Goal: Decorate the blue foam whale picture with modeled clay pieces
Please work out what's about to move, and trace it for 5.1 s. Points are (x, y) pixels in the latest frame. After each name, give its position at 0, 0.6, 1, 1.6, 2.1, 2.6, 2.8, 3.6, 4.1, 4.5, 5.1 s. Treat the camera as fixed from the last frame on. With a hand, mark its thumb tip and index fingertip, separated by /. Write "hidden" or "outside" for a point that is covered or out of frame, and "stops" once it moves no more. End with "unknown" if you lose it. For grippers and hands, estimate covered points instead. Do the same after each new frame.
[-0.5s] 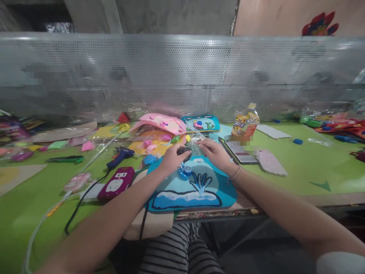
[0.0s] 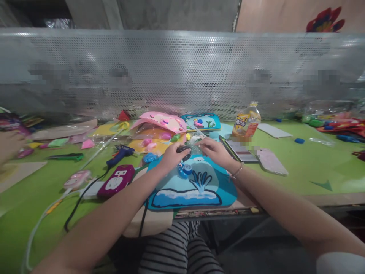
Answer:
black clay lump in clear plastic wrap: (184, 149) (186, 151) (186, 153) (188, 156) (188, 155) (188, 154) (188, 155) (185, 152) (189, 154) (178, 145) (179, 147)
left hand: (190, 150)/(187, 151) (194, 153)/(191, 153) (194, 153)/(191, 155) (195, 152)/(193, 156) (194, 151)/(192, 153) (192, 149)/(191, 150) (193, 150)/(192, 152) (188, 147)/(188, 148) (192, 153)/(191, 152) (179, 142)/(179, 143) (180, 142)/(180, 143)
right hand: (201, 147)/(194, 146) (198, 153)/(195, 153) (197, 155)/(196, 159) (193, 154)/(194, 157) (193, 154)/(195, 157) (195, 149)/(198, 151) (194, 152)/(196, 152) (198, 147)/(197, 147) (196, 153)/(196, 152) (202, 150)/(203, 151) (204, 159)/(204, 160)

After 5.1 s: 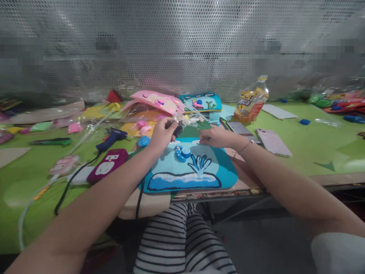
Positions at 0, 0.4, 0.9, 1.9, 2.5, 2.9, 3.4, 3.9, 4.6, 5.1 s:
left hand: (176, 123)/(176, 124) (177, 124)/(178, 125) (177, 123)/(177, 124) (177, 122)/(177, 124) (176, 123)/(176, 124) (183, 135)/(179, 120) (184, 135)/(186, 124) (183, 133)/(185, 128) (183, 134)/(186, 131) (183, 134)/(186, 132)
right hand: (202, 142)/(202, 143) (202, 141)/(202, 143) (203, 142)/(203, 144) (202, 143)/(203, 144) (203, 141)/(203, 143) (198, 137)/(198, 138) (189, 144)/(206, 148) (192, 142)/(194, 137) (193, 139)/(196, 136) (195, 125)/(203, 140)

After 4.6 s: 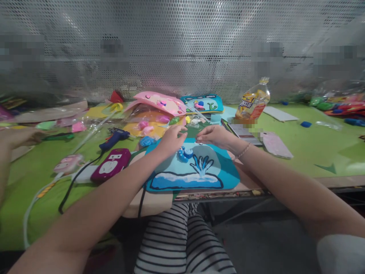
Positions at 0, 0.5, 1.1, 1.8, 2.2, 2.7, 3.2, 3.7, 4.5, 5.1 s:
left hand: (185, 134)/(188, 132) (185, 135)/(188, 133) (186, 135)/(188, 135) (197, 143)/(197, 139) (196, 146)/(196, 139) (195, 144)/(193, 137) (193, 144)/(192, 137) (193, 144)/(191, 137) (193, 145)/(192, 137) (195, 147)/(195, 139)
right hand: (195, 140)/(198, 137) (197, 126)/(205, 141) (195, 139)/(195, 136) (193, 134)/(205, 142) (191, 142)/(199, 142) (192, 137)/(199, 141) (196, 131)/(202, 141) (196, 140)/(199, 138) (193, 135)/(199, 140) (194, 144)/(197, 145)

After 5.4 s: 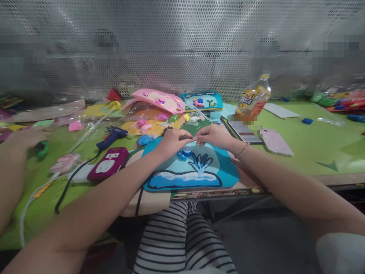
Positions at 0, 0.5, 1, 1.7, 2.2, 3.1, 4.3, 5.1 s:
left hand: (192, 141)/(192, 142) (190, 135)/(188, 144) (192, 139)/(189, 144) (191, 138)/(188, 140) (192, 134)/(188, 142) (192, 135)/(189, 141) (192, 138)/(190, 149) (194, 138)/(191, 147)
right hand: (190, 141)/(195, 143) (195, 125)/(195, 140) (200, 120)/(199, 136) (191, 137)/(193, 137) (190, 132)/(197, 139) (192, 140)/(190, 137) (194, 138)/(191, 140) (196, 138)/(192, 138)

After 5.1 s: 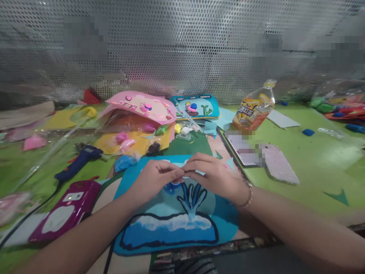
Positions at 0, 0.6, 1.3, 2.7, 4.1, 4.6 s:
left hand: (184, 171)/(181, 181) (185, 171)/(180, 173) (185, 170)/(183, 170) (183, 164)/(182, 169) (180, 157)/(177, 174) (185, 169)/(181, 163)
right hand: (187, 174)/(182, 174) (187, 169)/(184, 171) (187, 166)/(191, 175) (186, 164)/(186, 166) (187, 162)/(180, 167) (183, 169)/(180, 167)

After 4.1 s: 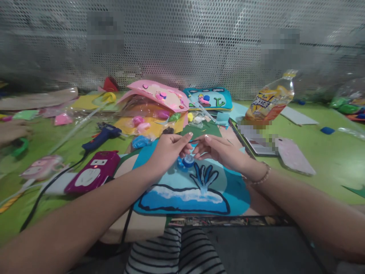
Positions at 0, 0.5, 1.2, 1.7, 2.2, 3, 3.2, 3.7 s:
left hand: (196, 133)/(191, 151) (201, 144)/(195, 141) (199, 137)/(193, 149) (199, 137)/(194, 148) (201, 144)/(196, 142) (197, 140)/(193, 141) (201, 141)/(197, 145) (202, 147)/(197, 147)
right hand: (204, 137)/(195, 145) (199, 144)/(195, 145) (197, 149)/(195, 144) (204, 136)/(196, 145) (200, 143)/(195, 143) stops

